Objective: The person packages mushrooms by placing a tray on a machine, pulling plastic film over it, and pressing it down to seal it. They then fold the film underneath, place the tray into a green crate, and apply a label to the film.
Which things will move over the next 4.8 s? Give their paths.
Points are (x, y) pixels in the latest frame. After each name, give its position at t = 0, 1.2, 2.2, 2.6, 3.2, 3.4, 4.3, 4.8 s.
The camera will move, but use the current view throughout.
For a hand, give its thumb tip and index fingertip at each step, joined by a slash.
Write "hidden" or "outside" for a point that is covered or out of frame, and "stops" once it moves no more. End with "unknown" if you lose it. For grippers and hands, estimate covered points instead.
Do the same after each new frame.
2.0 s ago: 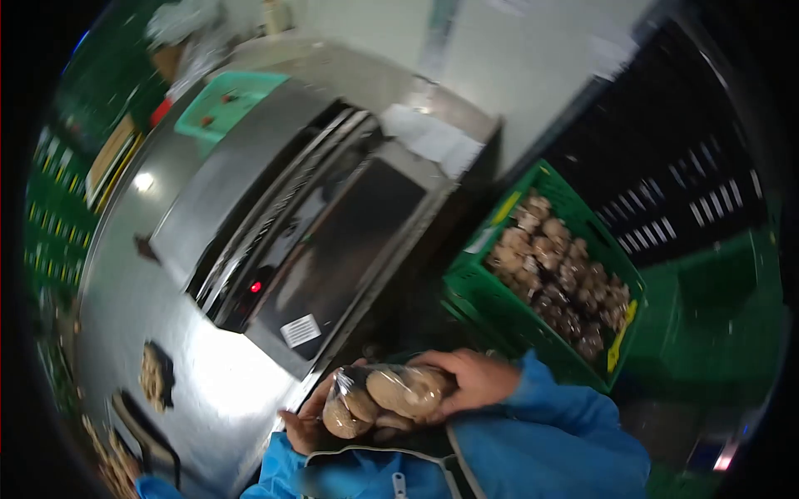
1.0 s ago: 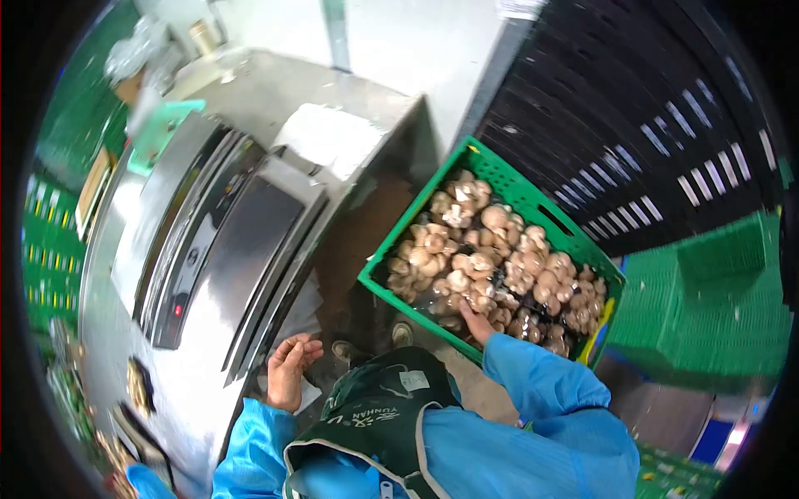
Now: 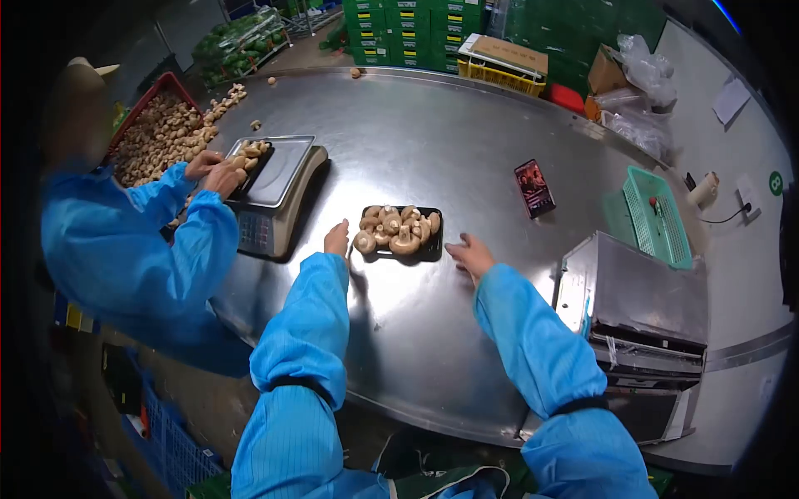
black tray of mushrooms: (399, 232) (399, 232) (399, 232) (399, 232) (594, 298) (588, 354) (535, 434) (496, 441)
clear plastic wrapping film: hidden (661, 363) (722, 280) (657, 288) (651, 303) (661, 360) (615, 439) (595, 455)
left hand: (345, 219)/(345, 224) (649, 303)/(638, 288) (701, 251)/(725, 249) (632, 268)/(645, 253) (635, 279)/(645, 265) (647, 329)/(642, 339) (585, 429)/(577, 437) (595, 442)/(594, 440)
right hand: (444, 247)/(461, 236) (701, 329)/(703, 309) (734, 290)/(741, 275) (680, 290)/(680, 269) (676, 298)/(673, 284) (693, 345)/(684, 349) (656, 453)/(650, 460) (621, 469)/(615, 468)

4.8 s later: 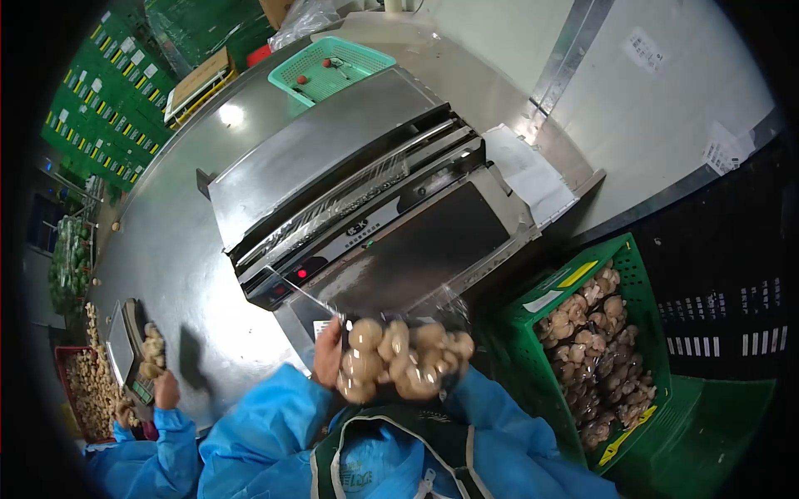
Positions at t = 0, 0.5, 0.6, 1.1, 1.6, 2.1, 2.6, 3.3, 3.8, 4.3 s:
black tray of mushrooms: (403, 358) (413, 445) (403, 458) (466, 413) (590, 394) hidden hidden hidden hidden hidden
black tray of mushrooms: (152, 352) (152, 352) (152, 352) (152, 352) (152, 352) (152, 352) (152, 352) (140, 266) (286, 155) (286, 155)
clear plastic wrapping film: (397, 337) (408, 424) (383, 443) hidden hidden hidden hidden hidden (335, 209) (309, 192)
left hand: (356, 332)/(361, 328) (357, 426)/(390, 409) (361, 436)/(391, 416) (404, 398)/(436, 382) (603, 385)/(604, 371) (374, 397)/(375, 383) (171, 381)/(176, 380) (125, 277)/(142, 262) (215, 199)/(221, 191) (255, 235)/(257, 223)
right hand: (437, 334)/(419, 340) (395, 396)/(381, 354) (354, 471)/(308, 411) (529, 441)/(524, 405) (616, 400)/(617, 395) (613, 377)/(615, 371) (228, 365)/(229, 349) (193, 231)/(197, 223) (368, 117)/(356, 109) (375, 134)/(375, 136)

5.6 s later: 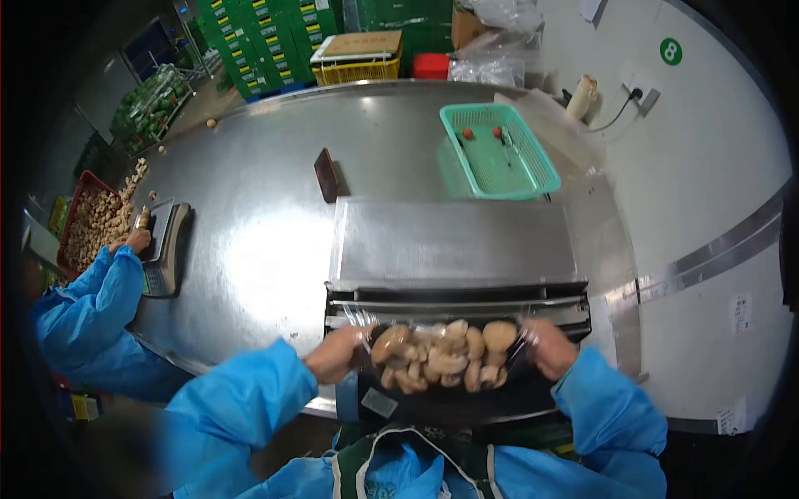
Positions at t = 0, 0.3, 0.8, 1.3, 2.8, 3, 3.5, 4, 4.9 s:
black tray of mushrooms: (443, 356) (438, 394) (434, 409) (428, 432) outside outside outside hidden hidden
black tray of mushrooms: hidden hidden hidden hidden hidden hidden hidden (228, 404) (218, 304)
clear plastic wrapping film: (443, 339) (438, 386) (439, 398) (430, 427) hidden hidden hidden hidden hidden
left hand: (375, 322)/(392, 334) (354, 384)/(367, 386) (357, 388)/(356, 396) (409, 389)/(404, 385) outside outside unknown
right hand: (515, 320)/(505, 334) (524, 376)/(506, 379) (519, 407)/(510, 416) (460, 436)/(450, 442) outside outside outside outside (237, 301)/(245, 281)

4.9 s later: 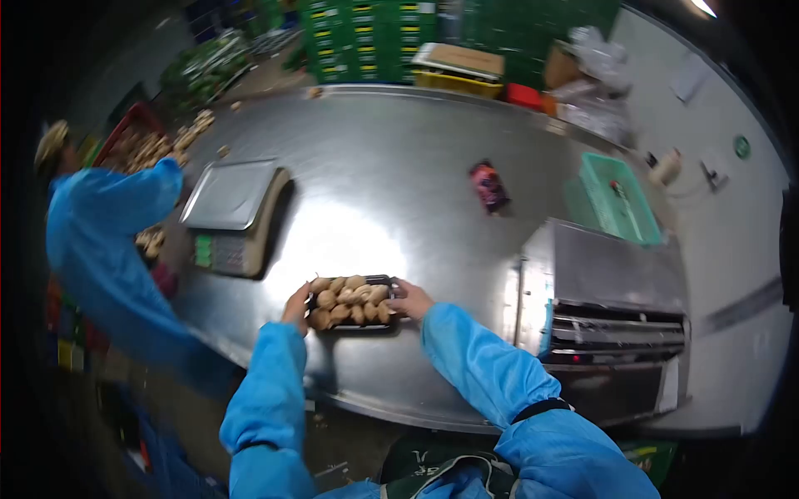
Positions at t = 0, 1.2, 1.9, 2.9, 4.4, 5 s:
black tray of mushrooms: (352, 303) (632, 276) (632, 276) (600, 403) (596, 428) outside
clear plastic wrapping film: hidden (633, 329) (668, 241) (601, 392) (598, 424) (606, 492)
left hand: (306, 279)/(317, 284) (583, 330)/(599, 320) (629, 200)/(654, 193) (565, 387)/(568, 393) (592, 390)/(591, 386) (627, 491)/(613, 493)
right hand: (385, 302)/(388, 279) (669, 333)/(662, 327) (694, 249)/(696, 232) (632, 385)/(625, 390) (608, 428)/(600, 422) (607, 473)/(602, 467)

